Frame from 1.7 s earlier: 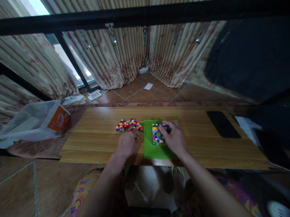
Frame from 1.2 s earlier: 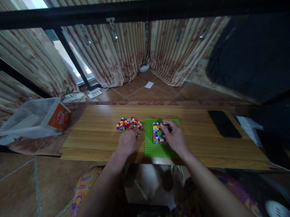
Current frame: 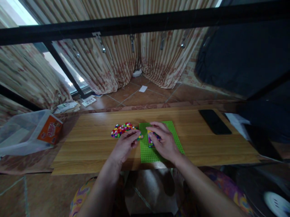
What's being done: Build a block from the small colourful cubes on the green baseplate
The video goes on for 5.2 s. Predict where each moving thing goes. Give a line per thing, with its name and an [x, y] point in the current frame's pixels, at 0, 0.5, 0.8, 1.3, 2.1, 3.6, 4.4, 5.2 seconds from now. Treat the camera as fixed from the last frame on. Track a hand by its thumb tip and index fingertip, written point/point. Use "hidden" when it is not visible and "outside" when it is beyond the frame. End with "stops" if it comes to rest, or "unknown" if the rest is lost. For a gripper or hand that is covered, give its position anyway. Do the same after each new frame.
left hand: [141, 134]/[141, 133] [144, 135]/[143, 136] [142, 135]/[142, 132] [142, 136]/[142, 133] [141, 135]/[141, 133] [148, 139]/[147, 134] [145, 136]/[144, 133] [144, 136]/[143, 133]
right hand: [151, 134]/[146, 129] [148, 135]/[144, 134] [152, 132]/[149, 132] [159, 128]/[154, 125] [154, 132]/[152, 132] [149, 138]/[144, 134] [162, 127]/[158, 124] [154, 134]/[150, 133]

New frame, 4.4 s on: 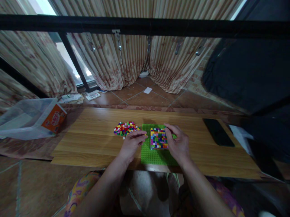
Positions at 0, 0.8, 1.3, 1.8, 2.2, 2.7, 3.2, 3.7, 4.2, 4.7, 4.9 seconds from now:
left hand: [148, 137]/[147, 134] [148, 137]/[146, 133] [151, 142]/[155, 138] [150, 144]/[156, 136] [150, 145]/[157, 137] [151, 142]/[150, 135] [152, 140]/[150, 134] [150, 136]/[148, 134] [149, 133]/[148, 137] [148, 133]/[147, 137] [148, 133]/[147, 135]
right hand: [166, 130]/[162, 126] [157, 136]/[153, 134] [159, 135]/[156, 134] [159, 136]/[155, 134] [159, 138]/[153, 134] [158, 138]/[154, 133] [150, 140]/[146, 139] [163, 131]/[159, 128] [154, 136]/[150, 135] [156, 134]/[153, 133] [155, 134]/[152, 134]

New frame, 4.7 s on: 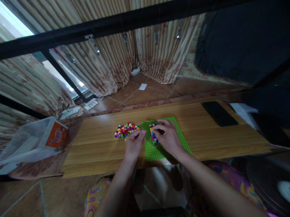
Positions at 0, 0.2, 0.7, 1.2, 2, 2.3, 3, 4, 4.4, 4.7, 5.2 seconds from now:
pile of small colourful cubes: [126, 130] [126, 130] [126, 130] [126, 130] [126, 130] [126, 130] [126, 130] [121, 131] [126, 133] [125, 136] [129, 149]
left hand: [147, 131]/[147, 135] [147, 131]/[147, 132] [148, 133]/[149, 129] [149, 133]/[151, 129] [152, 132]/[152, 133] [151, 132]/[152, 133] [149, 133]/[152, 134] [141, 131]/[141, 127] [121, 127]/[121, 123] [123, 127]/[126, 124] [126, 136]/[131, 131]
right hand: [155, 130]/[152, 129] [155, 130]/[151, 130] [156, 133]/[150, 131] [159, 130]/[153, 125] [158, 131]/[153, 128] [158, 131]/[152, 127] [160, 135]/[150, 130] [154, 140]/[149, 129] [132, 138]/[131, 127] [125, 131]/[125, 124] [128, 137]/[124, 134]

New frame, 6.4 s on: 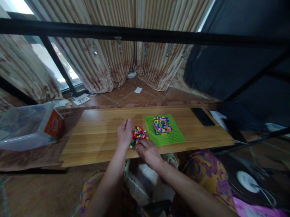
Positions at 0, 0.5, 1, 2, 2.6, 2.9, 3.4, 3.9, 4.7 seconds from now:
small white cube: [142, 140] [147, 130] [156, 119] [157, 120] hidden hidden hidden hidden hidden
left hand: [130, 120]/[134, 122] [139, 119]/[140, 118] [157, 122]/[158, 121] [157, 122]/[159, 125] [153, 122]/[154, 125] [155, 122]/[156, 124] stops
right hand: [138, 149]/[136, 149] [149, 132]/[146, 129] [157, 120]/[155, 119] [159, 120]/[155, 121] [158, 122]/[157, 123] [157, 122]/[156, 124] [158, 124]/[155, 125] stops

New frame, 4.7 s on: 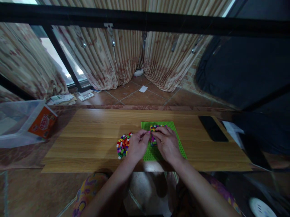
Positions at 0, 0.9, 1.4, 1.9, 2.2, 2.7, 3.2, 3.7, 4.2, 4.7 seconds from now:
small pink cube: [150, 133] [150, 133] [158, 131] hidden hidden hidden hidden hidden hidden hidden
left hand: [151, 133]/[153, 136] [151, 135]/[154, 137] [137, 130]/[140, 130] [133, 134]/[136, 135] [133, 135]/[137, 135] [134, 135]/[137, 134] [134, 135]/[137, 135] [132, 135]/[135, 134] [127, 134]/[130, 132] [123, 134]/[127, 132]
right hand: [154, 135]/[149, 135] [153, 135]/[147, 131] [159, 132]/[157, 132] [154, 133]/[156, 134] [155, 134]/[156, 136] [157, 129]/[158, 129] [155, 129]/[157, 128] [143, 149]/[140, 149] [141, 151]/[139, 153] [151, 138]/[148, 137]

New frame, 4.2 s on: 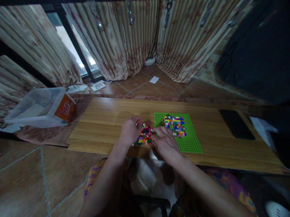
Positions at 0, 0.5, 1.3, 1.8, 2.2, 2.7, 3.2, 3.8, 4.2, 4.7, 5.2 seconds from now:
left hand: [140, 122]/[143, 121] [136, 122]/[139, 121] [139, 126]/[142, 124] [138, 126]/[142, 125] [139, 126]/[143, 124] [139, 126]/[143, 125] [139, 126]/[143, 125] [140, 129]/[143, 125] [147, 124]/[150, 120] [162, 128]/[163, 122] [167, 126]/[166, 127]
right hand: [153, 139]/[151, 141] [165, 128]/[162, 126] [177, 124]/[173, 123] [172, 124]/[171, 126] [174, 123]/[170, 126] [173, 124]/[169, 127] [174, 126]/[168, 127] [173, 124]/[168, 124] [168, 126]/[163, 124] [168, 125]/[165, 126] [172, 125]/[167, 125]

